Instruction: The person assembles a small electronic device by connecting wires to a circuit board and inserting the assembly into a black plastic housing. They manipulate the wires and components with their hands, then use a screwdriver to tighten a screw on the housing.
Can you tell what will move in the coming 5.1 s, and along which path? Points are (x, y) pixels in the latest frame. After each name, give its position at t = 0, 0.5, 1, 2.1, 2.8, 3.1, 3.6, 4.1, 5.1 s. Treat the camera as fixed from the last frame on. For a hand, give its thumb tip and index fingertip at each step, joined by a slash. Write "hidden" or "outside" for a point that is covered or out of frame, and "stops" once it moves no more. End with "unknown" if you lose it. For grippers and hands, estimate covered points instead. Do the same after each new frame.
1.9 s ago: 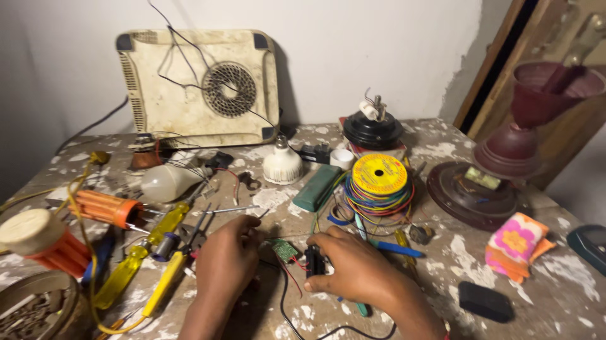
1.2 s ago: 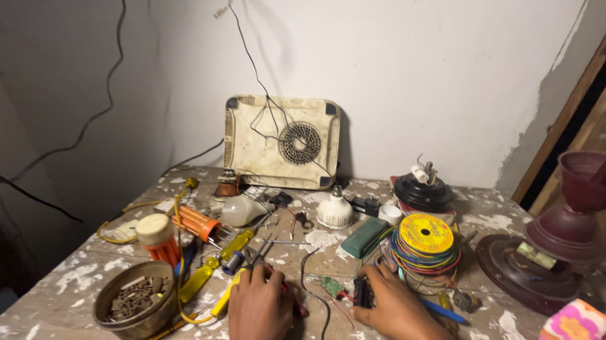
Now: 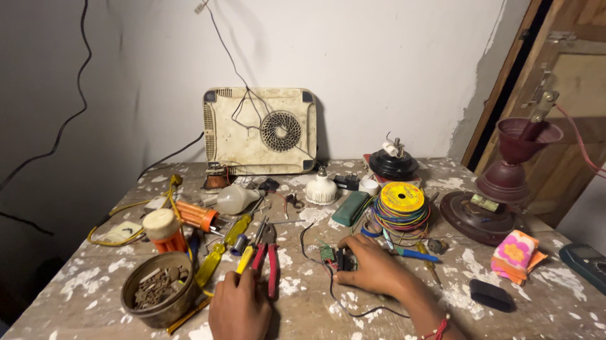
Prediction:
black plastic housing: (491, 296) (491, 296) (491, 296) (491, 296) (491, 296) (491, 296) (491, 296) (491, 296) (455, 281)
green circuit board with wires and black plug base: (332, 256) (330, 268) (333, 272) (338, 277) (335, 276) (336, 279) stops
left hand: (261, 290)/(255, 271) (267, 286)/(260, 277) (274, 283)/(264, 279) (310, 281)/(297, 269) (334, 303)/(323, 289) (334, 301)/(323, 289) (334, 296)/(324, 287) (330, 300)/(320, 287) (332, 296)/(320, 278)
right hand: (338, 281)/(342, 247) (328, 295)/(334, 257) (333, 301)/(332, 261) (357, 301)/(343, 267) (344, 290)/(348, 281) (345, 290)/(349, 283) (346, 290)/(351, 284) (360, 284)/(363, 274) (443, 288)/(454, 268)

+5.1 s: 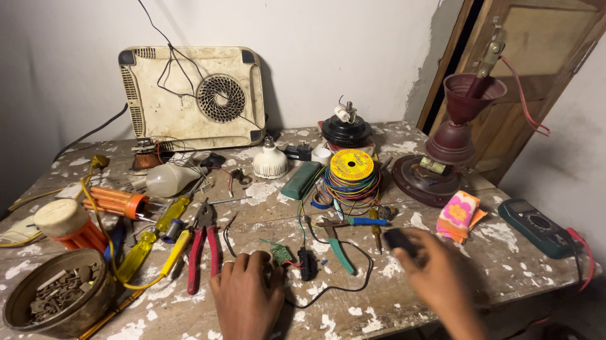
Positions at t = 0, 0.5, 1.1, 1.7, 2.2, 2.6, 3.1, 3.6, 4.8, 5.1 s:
black plastic housing: (401, 243) (326, 241) (282, 236) (245, 250) (241, 252) (245, 252) (257, 247) (265, 250) (245, 260) (221, 256)
green circuit board with wires and black plug base: (286, 256) (286, 256) (286, 256) (286, 254) (290, 260) (298, 254) (301, 238) (300, 236) (280, 257) (280, 259)
left hand: (280, 273)/(267, 256) (276, 269)/(268, 263) (296, 268)/(262, 236) (262, 263)/(226, 239) (260, 265)/(224, 242) (261, 267)/(225, 237) (274, 256)/(247, 238) (273, 255)/(263, 248) (266, 274)/(231, 242) (239, 272)/(214, 236)
right hand: (395, 251)/(406, 229) (321, 254)/(329, 234) (301, 237)/(301, 236) (295, 262)/(292, 237) (277, 245)/(279, 237) (287, 236)/(290, 235) (301, 218)/(301, 217) (303, 217)/(302, 214) (274, 245)/(277, 242) (272, 254)/(272, 246)

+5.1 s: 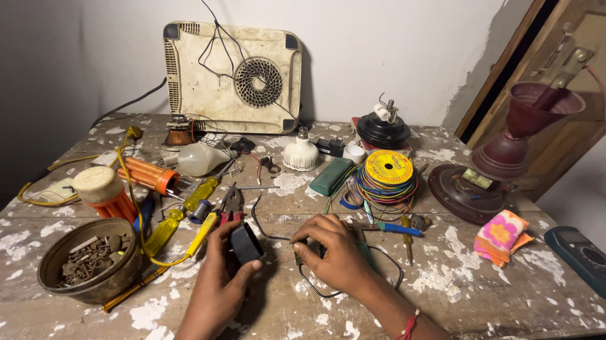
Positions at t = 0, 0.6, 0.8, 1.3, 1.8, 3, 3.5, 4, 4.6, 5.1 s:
black plastic housing: (245, 244) (238, 244) (238, 242) (242, 237) (244, 245) (268, 276) (270, 275) (260, 258) (245, 257) (234, 250)
green circuit board with wires and black plug base: (303, 255) (300, 242) (294, 246) hidden hidden hidden hidden hidden hidden hidden
left hand: (260, 262)/(238, 221) (251, 264)/(231, 221) (250, 262)/(231, 220) (252, 259)/(238, 218) (258, 260)/(229, 229) (229, 279)/(235, 248) (266, 294)/(255, 250) (255, 280)/(238, 262) (247, 275)/(229, 261) (233, 257)/(209, 243)
right hand: (295, 248)/(297, 241) (290, 253)/(285, 242) (292, 272)/(280, 264) (283, 258)/(283, 251) (287, 250)/(288, 244) (279, 248)/(276, 239) (293, 249)/(288, 241) (296, 251)/(290, 241) (287, 253)/(283, 246) (286, 250)/(282, 241)

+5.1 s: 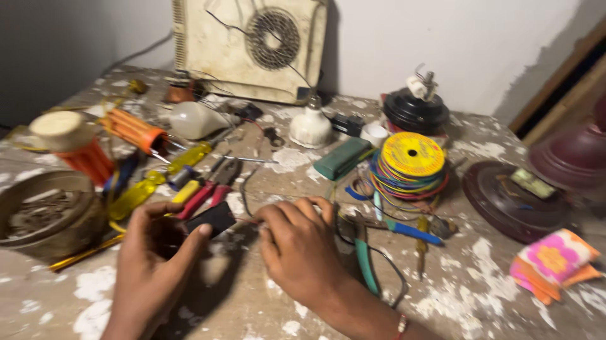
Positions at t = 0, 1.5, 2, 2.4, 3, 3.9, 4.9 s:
black plastic housing: (210, 221) (259, 234) (246, 218) (220, 199) (226, 202) (239, 207) (245, 212)
left hand: (205, 228)/(181, 209) (237, 212)/(244, 204) (257, 242)/(238, 190) (233, 209)/(204, 186) (228, 211)/(213, 187) (230, 216)/(224, 195) (247, 221)/(225, 193)
right hand: (265, 231)/(261, 220) (270, 215)/(273, 211) (268, 208)/(273, 204) (262, 212)/(266, 207) (265, 215)/(269, 209) (270, 216)/(272, 207) (274, 217)/(275, 208)

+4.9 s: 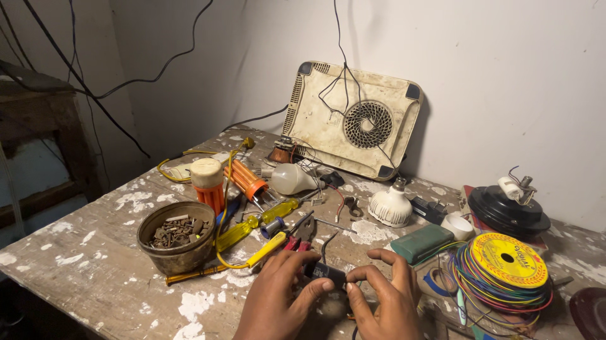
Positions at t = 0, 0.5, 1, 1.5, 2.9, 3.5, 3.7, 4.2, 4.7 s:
left hand: (332, 287)/(314, 254) (336, 288)/(318, 257) (333, 288)/(317, 255) (331, 284)/(314, 254) (334, 283)/(317, 257) (331, 283)/(316, 258) (328, 284)/(312, 259) (321, 280)/(300, 261) (321, 276)/(301, 262)
right hand: (351, 289)/(353, 279) (352, 296)/(353, 281) (350, 293)/(353, 283) (351, 289)/(352, 282) (350, 292)/(351, 281) (353, 288)/(355, 281) (356, 283)/(357, 278) (359, 285)/(366, 281) (361, 284)/(366, 280)

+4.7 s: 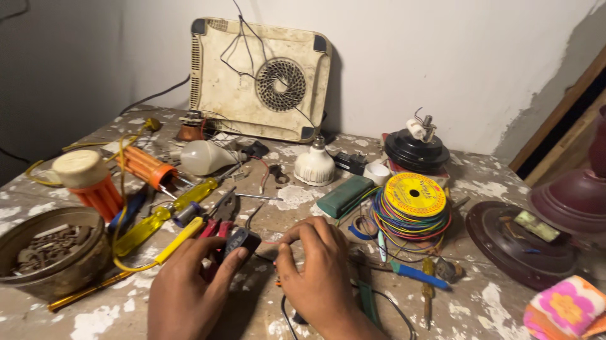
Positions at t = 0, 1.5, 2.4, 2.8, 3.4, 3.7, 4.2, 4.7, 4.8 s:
black plastic housing: (242, 245) (258, 248) stops
left hand: (245, 250)/(223, 241) (261, 264)/(245, 235) (253, 256)/(244, 235) stops
right hand: (284, 248)/(289, 243) (277, 249)/(285, 245) (279, 257)/(284, 251) (277, 254)/(285, 251) (267, 249)/(276, 249) (272, 250)/(278, 250) (267, 252)/(275, 254) stops

